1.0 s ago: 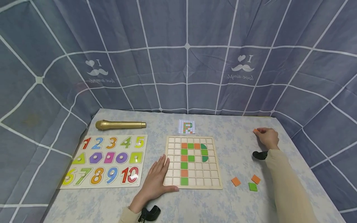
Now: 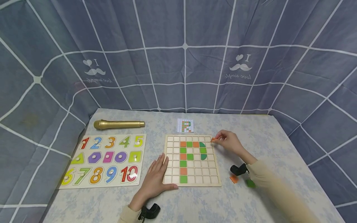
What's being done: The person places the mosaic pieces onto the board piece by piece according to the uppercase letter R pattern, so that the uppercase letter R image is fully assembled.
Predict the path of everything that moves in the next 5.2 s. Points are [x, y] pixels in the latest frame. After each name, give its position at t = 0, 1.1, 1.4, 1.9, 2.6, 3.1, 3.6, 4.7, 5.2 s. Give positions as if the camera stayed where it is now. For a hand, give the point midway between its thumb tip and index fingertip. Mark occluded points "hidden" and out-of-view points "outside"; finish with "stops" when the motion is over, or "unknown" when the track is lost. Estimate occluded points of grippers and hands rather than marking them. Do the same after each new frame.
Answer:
orange square tile: [215, 140] [197, 156] stops
orange square tile: [234, 179] [234, 179] [234, 179] [234, 179] [234, 179] [234, 179] [233, 178] [233, 176] [206, 165]
right hand: [213, 141] [194, 158] [195, 158] [196, 158] [225, 161] [230, 170] [230, 175] [228, 178] [203, 167]

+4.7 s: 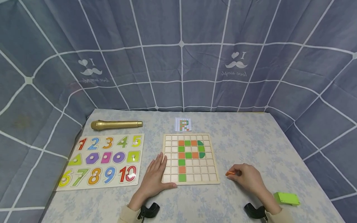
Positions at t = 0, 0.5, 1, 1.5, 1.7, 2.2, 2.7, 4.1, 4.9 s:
orange square tile: [230, 173] [204, 163] [190, 162] stops
right hand: [226, 176] [201, 165] [187, 163] [187, 162] [187, 163] [188, 164] [202, 159] [244, 174] [245, 180]

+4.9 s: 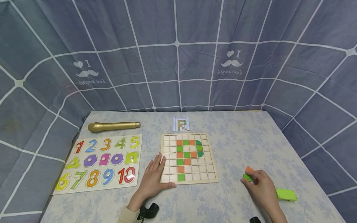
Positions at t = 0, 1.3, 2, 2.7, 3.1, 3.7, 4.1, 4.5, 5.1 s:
green square tile: [247, 178] [247, 179] [206, 169] [195, 168] stops
right hand: [243, 178] [243, 181] [206, 171] [193, 168] [194, 169] [195, 168] [214, 160] [234, 160] [248, 165]

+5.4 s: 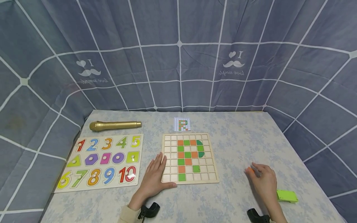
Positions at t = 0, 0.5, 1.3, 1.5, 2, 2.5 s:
orange square tile: [250, 171] [250, 171] [232, 172] [218, 173] [207, 174] hidden
right hand: [248, 168] [248, 172] [230, 174] [217, 176] [204, 176] unknown

